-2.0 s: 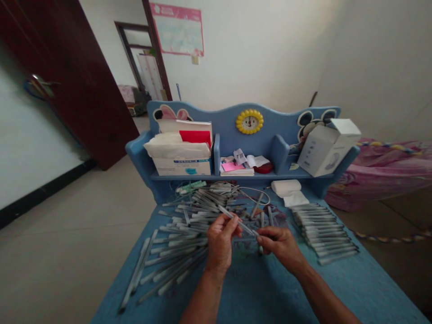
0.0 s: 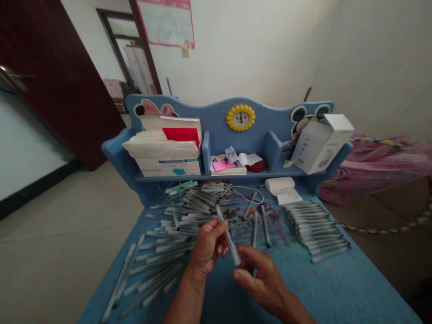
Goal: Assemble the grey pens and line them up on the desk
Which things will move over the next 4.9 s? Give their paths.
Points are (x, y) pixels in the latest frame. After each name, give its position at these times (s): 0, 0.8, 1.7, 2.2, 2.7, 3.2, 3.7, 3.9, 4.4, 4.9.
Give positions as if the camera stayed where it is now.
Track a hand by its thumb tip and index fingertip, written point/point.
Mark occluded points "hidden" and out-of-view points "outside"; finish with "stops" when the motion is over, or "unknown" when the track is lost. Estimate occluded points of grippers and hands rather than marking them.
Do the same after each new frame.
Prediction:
grey pen: (228, 235) (293, 256) (321, 258) (328, 257) stops
grey pen: hidden hidden hidden hidden hidden hidden (238, 210) (227, 226) (220, 237) (222, 237)
left hand: (229, 223)/(226, 233) (250, 236)/(248, 250) (235, 228)/(235, 238) (213, 218)/(213, 224) (207, 217)/(207, 224) (207, 217)/(208, 225) (216, 222)/(218, 227) (220, 221)/(222, 225) (218, 219)/(222, 221) (219, 221)/(224, 220)
right hand: (235, 271)/(232, 259) (301, 257)/(289, 248) (333, 252)/(320, 243) (279, 246)/(274, 247) (242, 225)/(242, 227) (229, 204)/(229, 204) (246, 212)/(247, 219) (245, 234)/(246, 243) (236, 208)/(236, 210) (240, 209)/(237, 208)

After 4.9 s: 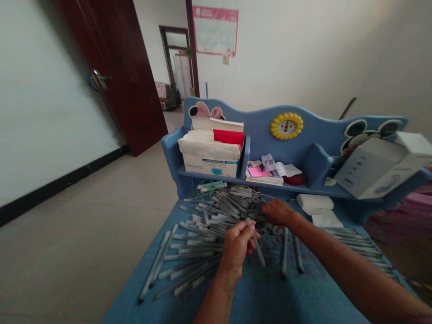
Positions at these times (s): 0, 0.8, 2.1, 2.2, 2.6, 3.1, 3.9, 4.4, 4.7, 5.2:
grey pen: (257, 243) (266, 238) (273, 239) (272, 238) (259, 227) (256, 237) (254, 241) (252, 238) stops
thin pen refill: hidden (291, 212) (282, 239) hidden hidden hidden hidden hidden hidden hidden
left hand: (256, 226)/(257, 225) (275, 240)/(281, 242) (278, 244)/(281, 245) (277, 243)/(279, 242) (263, 232)/(263, 226) (256, 225)/(246, 207) (248, 221)/(243, 210) (244, 219)/(238, 210) stops
right hand: (271, 217)/(267, 216) (284, 224)/(285, 229) (286, 249)/(283, 245) (288, 251)/(286, 251) (291, 257)/(290, 263) (291, 260)/(290, 263) (292, 219)/(290, 221) unknown

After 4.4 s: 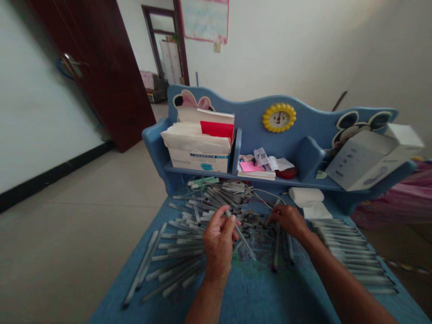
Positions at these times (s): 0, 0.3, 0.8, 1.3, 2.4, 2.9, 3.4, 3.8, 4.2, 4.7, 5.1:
grey pen: (242, 237) (242, 238) (241, 237) (242, 239) (245, 242) (246, 244) (263, 240) (267, 240) (267, 240) (270, 242) (270, 242)
left hand: (234, 217)/(228, 207) (234, 216)/(227, 208) (234, 217)/(228, 209) (236, 218)/(231, 210) (238, 220)/(234, 212) (243, 223)/(242, 213) (270, 244)/(271, 236) (273, 247)/(277, 244) (272, 247)/(278, 244) (273, 248)/(278, 249) (272, 249)/(276, 253)

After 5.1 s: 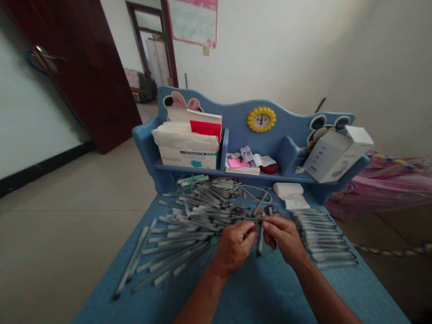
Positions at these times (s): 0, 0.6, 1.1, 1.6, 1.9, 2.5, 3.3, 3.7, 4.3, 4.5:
grey pen: (253, 228) (256, 234) (257, 241) (258, 243) (257, 240) (256, 240) (257, 239) (258, 240) (238, 224) (230, 218)
left hand: (255, 233)/(258, 237) (258, 240)/(259, 245) (261, 248)/(262, 254) (262, 250)/(262, 255) (261, 247)/(263, 251) (260, 246)/(262, 251) (261, 242)/(260, 244) (259, 241)/(258, 246) (242, 218)/(241, 221) (232, 211)/(231, 213)
right hand: (263, 224)/(260, 225) (267, 232)/(261, 230) (268, 239)/(274, 250) (270, 242)/(274, 251) (268, 241)/(271, 247) (268, 242)/(270, 248) (266, 228)/(276, 247) (268, 227)/(277, 246) (274, 222)/(279, 236) (281, 224)/(283, 233)

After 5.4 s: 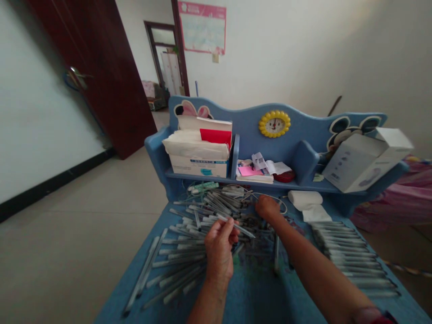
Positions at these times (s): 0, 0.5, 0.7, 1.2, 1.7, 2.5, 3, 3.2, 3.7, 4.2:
grey pen: (236, 227) (236, 224) (244, 228) (252, 236) (253, 238) (250, 233) (266, 259) (270, 274) (358, 286) hidden
translucent pen cap: hidden (266, 227) (273, 247) (271, 256) (268, 256) (263, 249) (266, 290) (263, 302) hidden hidden
left hand: (235, 220)/(234, 224) (233, 219)/(230, 223) (240, 222)/(238, 226) (248, 226)/(248, 229) (252, 227)/(252, 233) (252, 225)/(251, 228) (271, 239)/(265, 248) (283, 254)/(280, 249) (276, 243)/(275, 246) (272, 243)/(272, 247)
right hand: (257, 204)/(259, 204) (265, 232)/(271, 235) (271, 253)/(280, 256) (268, 258)/(273, 258) (270, 258)/(269, 265) (264, 252)/(265, 258) (280, 279)/(265, 269) (276, 282)/(266, 277) (365, 273)/(350, 266) unknown

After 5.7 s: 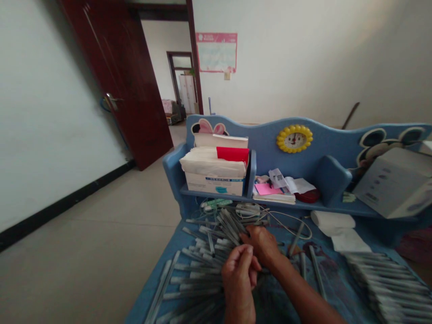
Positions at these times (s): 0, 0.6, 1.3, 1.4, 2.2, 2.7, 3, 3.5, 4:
grey pen: hidden hidden (263, 221) (263, 227) (273, 252) (251, 251) (249, 249) (268, 258) (276, 265)
left hand: (252, 246)/(253, 252) (246, 247)/(241, 240) (257, 252)/(259, 249) (260, 255)/(261, 247) (277, 263)/(278, 259) (254, 249)/(254, 248) (253, 248)/(252, 247) (272, 258)/(270, 255) (281, 264)/(281, 267)
right hand: (243, 234)/(247, 238) (254, 224)/(254, 229) (272, 227)/(271, 231) (278, 241)/(277, 245) (296, 239)/(289, 247) (276, 220)/(270, 221) (279, 232)/(276, 235) (294, 297)/(292, 299) (297, 299)/(296, 306)

